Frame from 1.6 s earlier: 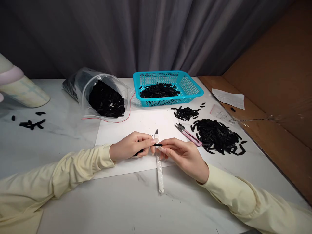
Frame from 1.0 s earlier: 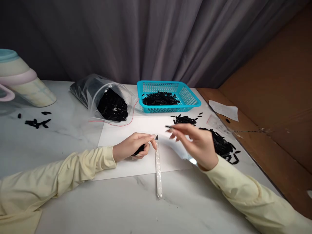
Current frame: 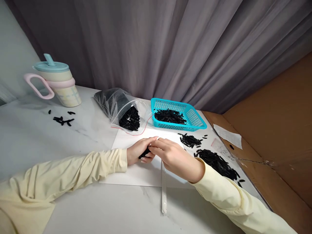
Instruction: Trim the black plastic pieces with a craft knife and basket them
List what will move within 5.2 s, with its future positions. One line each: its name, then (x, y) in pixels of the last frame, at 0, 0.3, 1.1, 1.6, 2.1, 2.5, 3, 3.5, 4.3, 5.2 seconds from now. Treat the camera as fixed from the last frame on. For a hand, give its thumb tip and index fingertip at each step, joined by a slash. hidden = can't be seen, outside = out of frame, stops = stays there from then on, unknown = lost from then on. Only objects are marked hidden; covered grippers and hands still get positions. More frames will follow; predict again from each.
handful of black plastic pieces: (145, 153) (145, 153) (146, 155) (147, 154) (147, 154) (147, 156) hidden hidden hidden (152, 170)
small black plastic piece: hidden hidden hidden hidden (158, 148) (171, 154) (175, 162) hidden hidden hidden
left hand: (160, 136)/(155, 146) (160, 136)/(154, 148) (160, 136)/(158, 153) (162, 141)/(158, 152) (160, 138)/(158, 159) (164, 145)/(167, 163) (159, 170)/(176, 172) (160, 173)/(166, 180) (162, 174)/(182, 175) (166, 174)/(176, 178)
right hand: (161, 151)/(154, 156) (156, 149)/(153, 155) (156, 154)/(147, 155) (162, 155)/(150, 155) (160, 150)/(156, 147) (168, 155)/(173, 155) (178, 160)/(172, 164) (171, 181)/(167, 179) (171, 179)/(167, 176) (173, 169)/(168, 176)

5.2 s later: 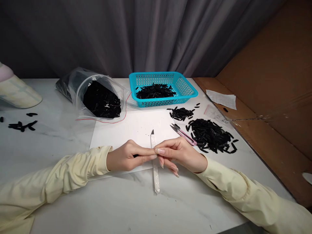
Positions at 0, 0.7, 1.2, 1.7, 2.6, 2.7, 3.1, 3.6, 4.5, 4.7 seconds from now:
handful of black plastic pieces: (136, 156) (136, 152) (133, 144) (135, 150) (136, 150) (136, 150) (133, 152) stops
left hand: (152, 157)/(164, 157) (153, 154)/(165, 154) (152, 143)/(160, 138) (152, 153)/(161, 148) (155, 151)/(161, 149) (155, 151)/(161, 150) (150, 152)/(159, 147) (151, 149)/(159, 146) (154, 152)/(161, 148) (152, 152)/(161, 147)
right hand: (157, 150)/(154, 159) (157, 148)/(156, 157) (157, 150)/(152, 148) (160, 150)/(165, 149) (158, 154)/(167, 156) (159, 154)/(168, 157) (161, 151)/(161, 151) (162, 151)/(157, 151) stops

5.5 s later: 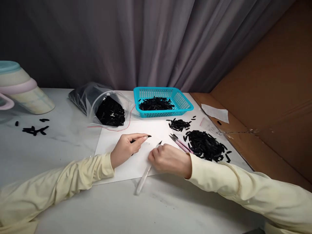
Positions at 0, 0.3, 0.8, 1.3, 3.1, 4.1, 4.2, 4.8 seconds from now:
craft knife with white wrapped handle: (148, 169) (156, 160) (174, 137) (222, 117) (215, 147) (214, 143) (215, 126) (214, 120)
handful of black plastic pieces: (133, 141) (126, 139) (121, 143) (121, 153) hidden hidden hidden hidden
small black plastic piece: (149, 136) (146, 131) (150, 138) (151, 142) (151, 148) stops
left hand: (147, 138)/(150, 139) (142, 135)/(149, 133) (143, 139)/(153, 137) (144, 145)/(154, 140) (145, 152)/(152, 147) (144, 149)/(150, 142) stops
right hand: (157, 155)/(157, 158) (163, 144)/(160, 147) (158, 147)/(161, 153) (173, 137)/(180, 141) (163, 147)/(175, 158) (162, 137)/(175, 147) (164, 141)/(185, 147) (163, 144)/(178, 147)

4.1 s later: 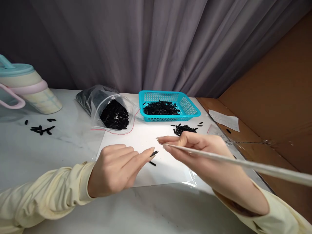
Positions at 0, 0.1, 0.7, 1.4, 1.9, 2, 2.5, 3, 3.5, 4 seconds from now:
craft knife with white wrapped handle: (229, 160) (232, 141) (231, 134) (231, 139) (191, 194) (190, 194) (233, 145) (223, 129) (230, 130) (232, 159)
right hand: (167, 146)/(182, 160) (170, 152)/(193, 161) (168, 155)/(186, 161) (165, 157)/(180, 163) (165, 167)/(159, 169) (165, 167)/(158, 166) (167, 148)/(183, 160) (168, 154)/(189, 159) (169, 155)/(186, 159) (167, 154)/(182, 168)

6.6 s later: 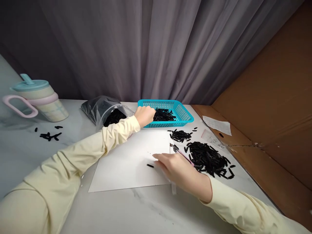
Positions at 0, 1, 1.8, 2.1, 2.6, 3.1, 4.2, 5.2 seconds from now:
handful of black plastic pieces: hidden (136, 170) (136, 178) (136, 179) (136, 176) stops
small black plastic piece: (150, 166) (162, 163) (158, 170) stops
left hand: (155, 111)/(150, 115) (149, 164)/(154, 157) (150, 174)/(159, 169) stops

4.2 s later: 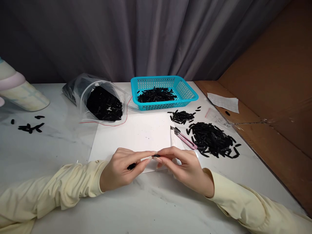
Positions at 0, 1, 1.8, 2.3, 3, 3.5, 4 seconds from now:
handful of black plastic pieces: (132, 166) (132, 165) (125, 146) (122, 137) (123, 139) (121, 142) (126, 145)
small black plastic piece: (156, 155) (156, 157) (163, 136) hidden hidden hidden (145, 137)
left hand: (147, 160)/(157, 154) (148, 161)/(158, 155) (146, 142)/(153, 145) (133, 119)/(129, 129) (136, 124)/(128, 130) (137, 126)/(132, 131) (142, 131)/(146, 138)
right hand: (160, 158)/(157, 157) (161, 158)/(160, 160) (167, 136)/(167, 137) (130, 127)/(127, 127) (123, 132)/(119, 136) (125, 130)/(123, 137) (145, 135)/(150, 136)

